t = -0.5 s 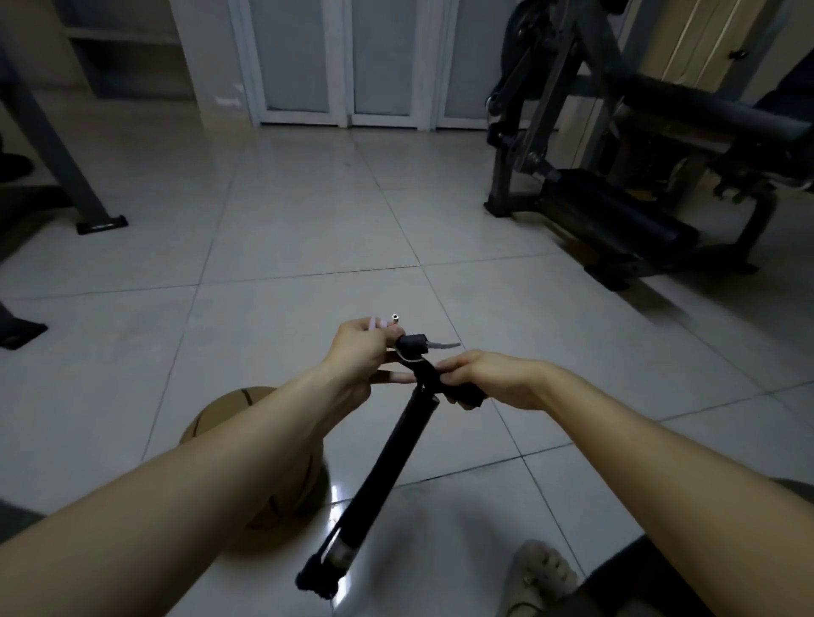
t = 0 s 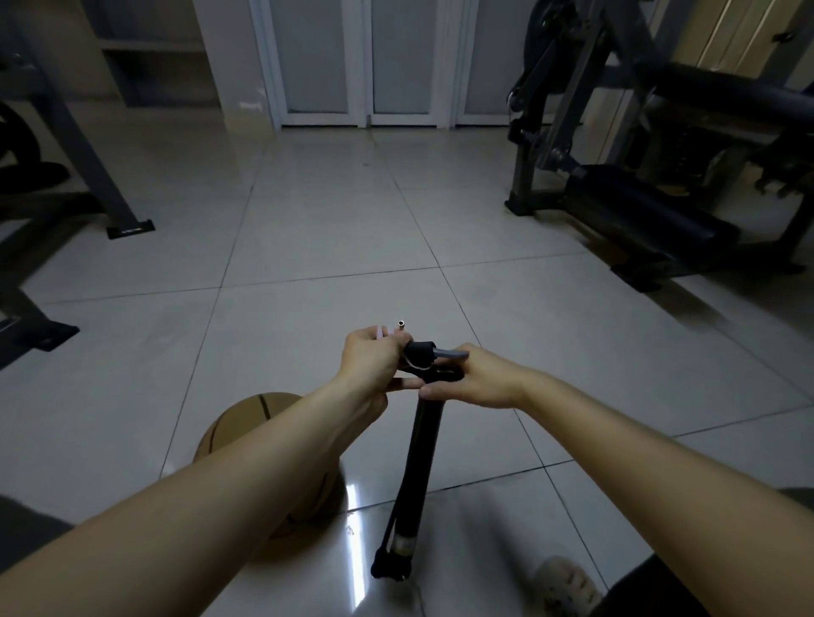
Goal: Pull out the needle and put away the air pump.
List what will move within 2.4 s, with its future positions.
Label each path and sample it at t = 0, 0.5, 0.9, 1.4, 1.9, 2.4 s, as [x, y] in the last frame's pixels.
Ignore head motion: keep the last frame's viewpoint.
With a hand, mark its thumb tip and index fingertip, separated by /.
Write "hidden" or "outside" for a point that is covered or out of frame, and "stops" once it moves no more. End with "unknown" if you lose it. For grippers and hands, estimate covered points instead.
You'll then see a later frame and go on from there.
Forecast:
black hand air pump: [418, 458] [408, 457] [400, 452] [397, 430] [400, 472] [404, 483]
left hand: [406, 340]/[408, 344] [448, 392]/[435, 391] [447, 374]/[443, 375] [397, 333]/[390, 352] [304, 472]/[286, 392] [316, 464]/[299, 386]
right hand: [418, 391]/[431, 392] [433, 366]/[442, 373] [430, 346]/[431, 348] [381, 407]/[401, 402] [385, 451]/[402, 452] [390, 469]/[406, 464]

